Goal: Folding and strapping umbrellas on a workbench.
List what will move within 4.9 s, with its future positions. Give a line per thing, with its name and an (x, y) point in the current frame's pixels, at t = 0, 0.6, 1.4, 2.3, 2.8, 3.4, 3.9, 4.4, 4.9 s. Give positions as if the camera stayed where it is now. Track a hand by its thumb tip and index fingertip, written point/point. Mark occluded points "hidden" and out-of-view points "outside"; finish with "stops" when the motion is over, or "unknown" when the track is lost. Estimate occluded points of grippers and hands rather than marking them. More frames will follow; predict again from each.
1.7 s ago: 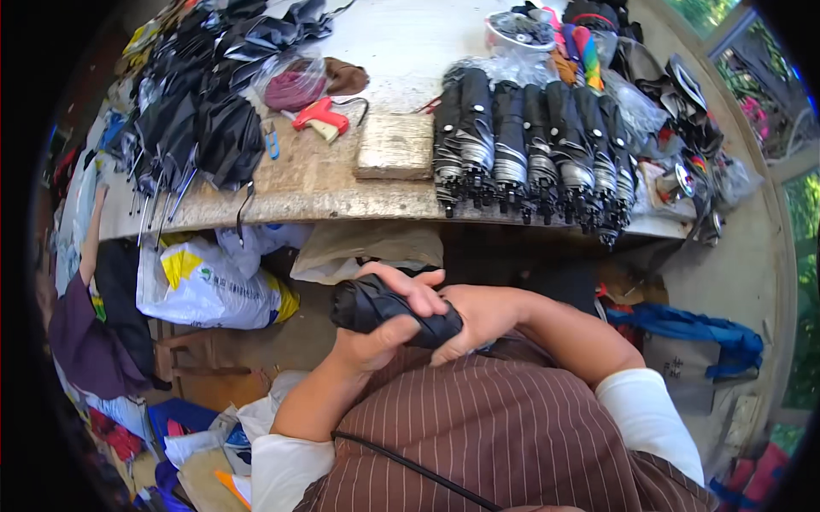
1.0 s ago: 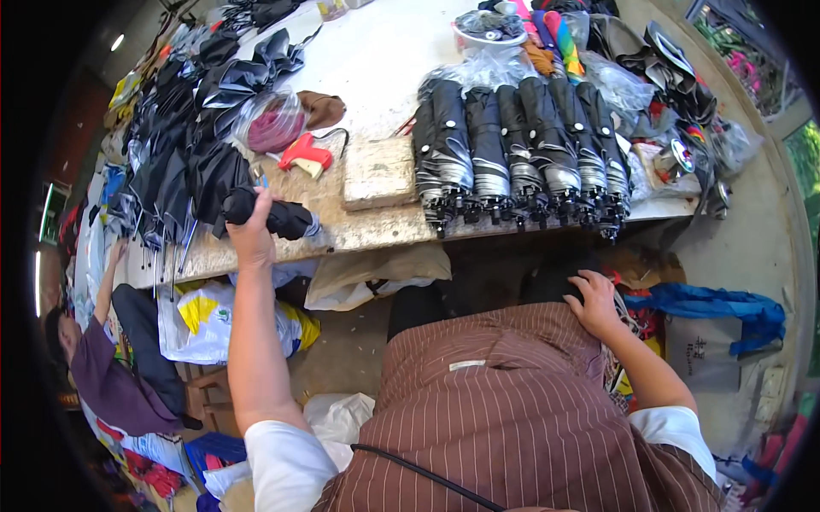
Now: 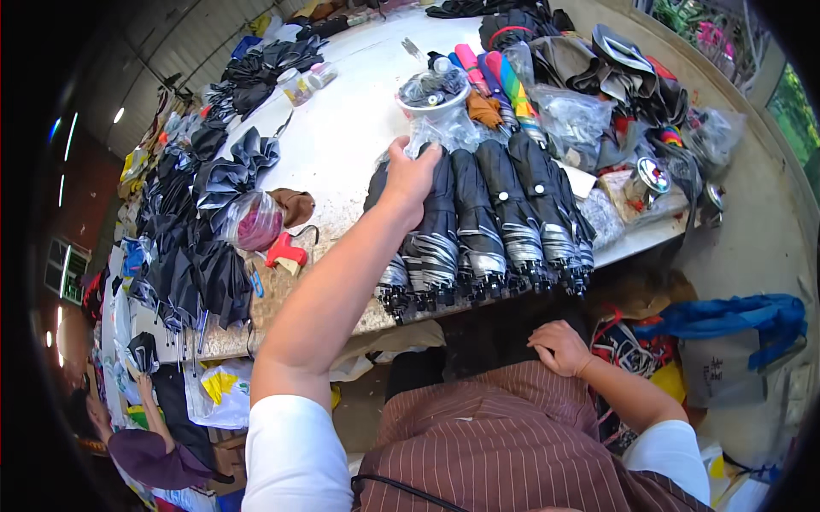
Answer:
black folding umbrella with metal shaft: (224, 284) (224, 284) (224, 284) (229, 282) (238, 282) (238, 282) (247, 281) (190, 275) (228, 165)
left hand: (435, 147)/(411, 146) (426, 243)/(418, 212) (202, 403)/(197, 389) (260, 278)/(262, 277) (242, 336)/(226, 333) (239, 332)/(225, 324) (232, 333)/(226, 330) (218, 335)/(222, 331) (268, 322)/(283, 315)

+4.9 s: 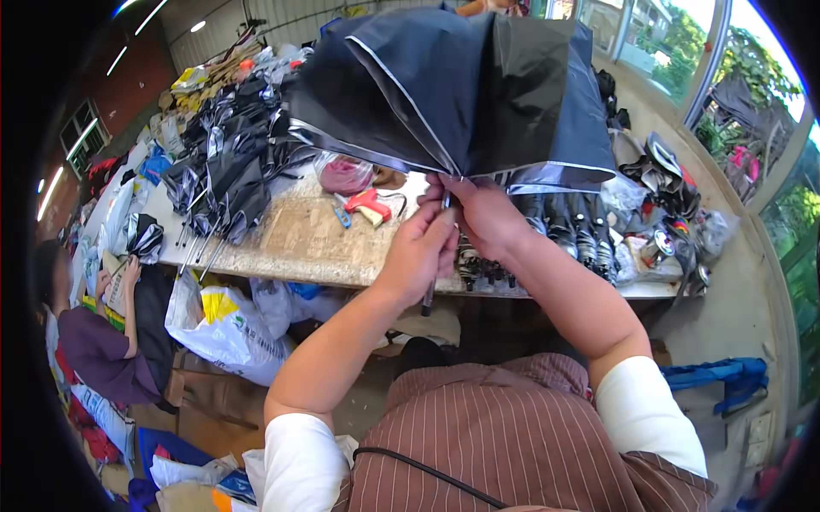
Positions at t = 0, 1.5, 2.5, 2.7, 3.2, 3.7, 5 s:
black folding umbrella with metal shaft: (448, 102) (717, 48) (747, 122) (704, 84) (579, 47) (531, 33) (401, 227)
left hand: (445, 213)/(455, 215) (550, 356)/(563, 375) (559, 350)/(567, 364) (528, 344)/(537, 359) (435, 320)/(450, 310) (363, 281)/(353, 256) (348, 224)/(353, 212)

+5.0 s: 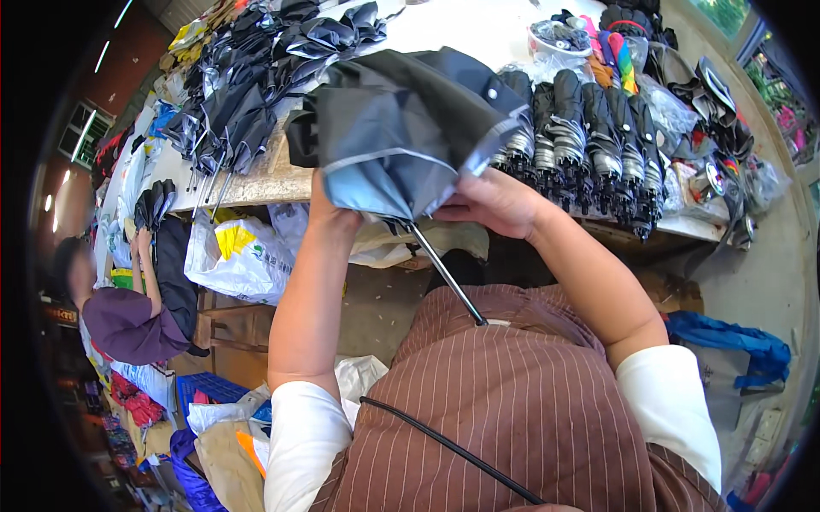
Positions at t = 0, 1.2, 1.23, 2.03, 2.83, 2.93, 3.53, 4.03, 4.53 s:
black folding umbrella with metal shaft: (404, 134) (696, 275) (696, 278) (699, 265) (671, 278) (667, 277) (676, 279) (720, 268) (677, 265)
left hand: (341, 138)/(349, 124) (560, 217)/(553, 207) (563, 205)/(555, 193) (595, 222)/(598, 207) (629, 319)/(642, 278) (612, 277)/(629, 256) (641, 283)/(634, 278) (678, 296)/(697, 240) (659, 326)/(667, 296)
right hand: (451, 180)/(431, 185) (689, 274)/(723, 223) (686, 282)/(719, 236) (691, 276)/(721, 251) (661, 295)/(663, 278) (663, 278)/(673, 259) (674, 289)/(695, 266) (700, 304)/(710, 292) (672, 288)/(675, 283)

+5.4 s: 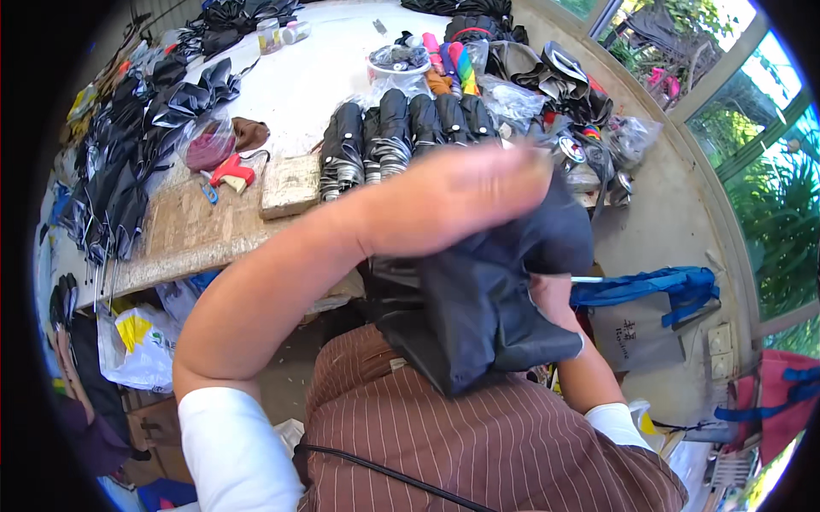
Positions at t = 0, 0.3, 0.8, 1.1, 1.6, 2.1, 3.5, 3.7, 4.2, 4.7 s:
black folding umbrella with metal shaft: (487, 288) (541, 247) (551, 236) (541, 246) (532, 226) (485, 274) (544, 215) (572, 219) (578, 224) (576, 228)
left hand: (514, 161)/(520, 146) (510, 284)/(548, 207) (484, 259)/(491, 233) (456, 301)/(457, 291) (393, 239)/(393, 219) (444, 262)/(444, 243) (394, 144)/(392, 139) (426, 153)/(417, 148) (456, 171)/(451, 169) (451, 171)/(440, 149)
right hand: (518, 271)/(520, 263) (531, 271)/(534, 258) (561, 263)/(563, 238) (545, 280)/(559, 251) (537, 241)/(557, 204) (481, 328)/(476, 301) (561, 240)/(547, 233) (578, 253)/(567, 242) (569, 266)/(570, 242) (561, 282)/(574, 262)

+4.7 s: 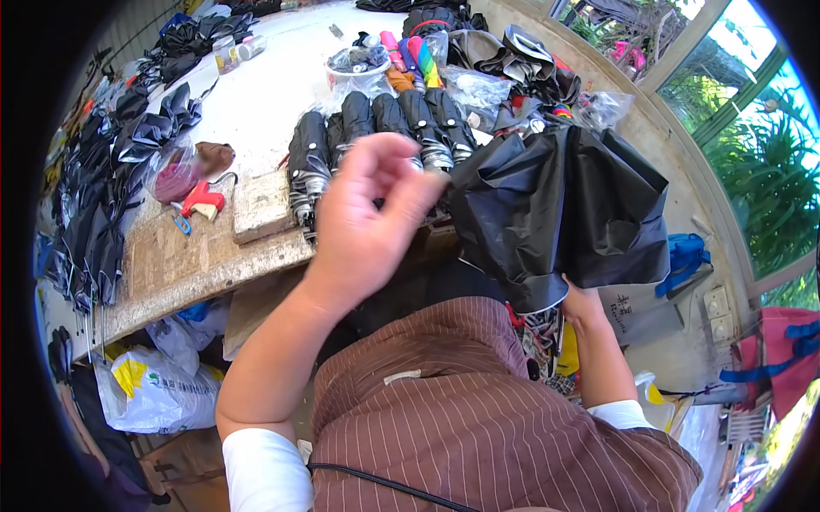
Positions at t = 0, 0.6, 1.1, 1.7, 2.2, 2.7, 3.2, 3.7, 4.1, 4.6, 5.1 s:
black folding umbrella with metal shaft: (559, 211) (552, 220) (389, 260) (233, 313) (257, 373) (299, 397) (294, 386) (296, 376) (253, 299) (263, 295) (227, 304)
left hand: (421, 171)/(406, 149) (417, 216)/(419, 196) (333, 250)/(332, 210) (195, 346)/(170, 297) (265, 380)/(220, 349) (265, 433)/(269, 337) (276, 425)/(261, 325) (271, 419)/(265, 324) (228, 310)/(193, 293) (266, 322)/(232, 299) (197, 310)/(166, 301)
right hand: (550, 269)/(561, 245) (531, 273)/(528, 250) (420, 297)/(410, 260) (326, 286)/(328, 276) (337, 354)/(336, 329) (343, 343)/(325, 317) (336, 365)/(315, 333) (341, 339)/(313, 304) (304, 272)/(300, 237) (304, 295)/(313, 281) (302, 292)/(295, 287)

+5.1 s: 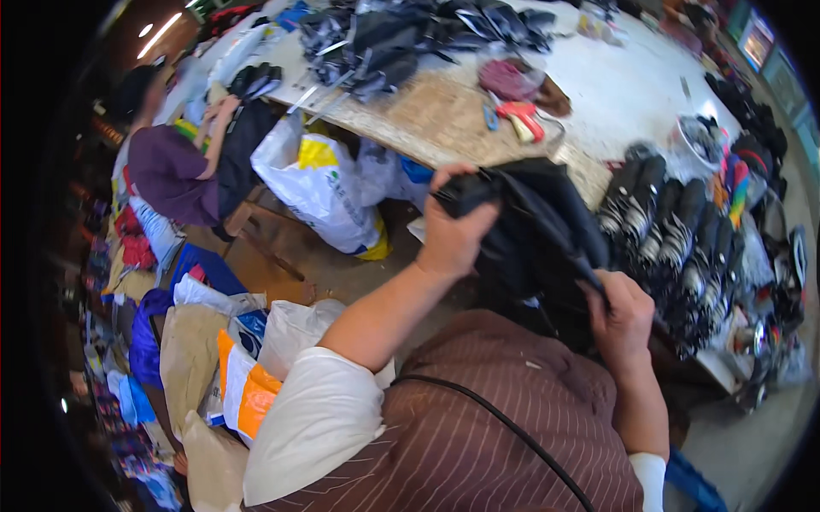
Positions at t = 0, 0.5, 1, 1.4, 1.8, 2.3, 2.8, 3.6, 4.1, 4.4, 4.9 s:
black folding umbrella with metal shaft: (528, 237) (628, 306) (635, 291) (566, 266) (565, 304) (544, 256) (514, 260) (565, 261) (533, 237) (554, 215) (526, 238)
left hand: (493, 208)/(473, 172) (640, 275)/(664, 203) (664, 302)/(685, 201) (599, 263)/(610, 155) (586, 287)/(611, 161) (545, 244)/(551, 183) (506, 222)/(519, 197) (604, 263)/(628, 205) (557, 226)/(551, 187) (592, 208)/(580, 175) (468, 139)/(513, 163)
right hand: (587, 294)/(587, 286) (636, 265)/(622, 206) (555, 354)/(544, 288) (555, 340)/(549, 278) (540, 358)/(536, 317) (531, 322)/(546, 291) (546, 299)/(572, 274) (551, 360)/(541, 303) (575, 309)/(575, 272) (552, 316)/(537, 309) (565, 241)/(558, 225)

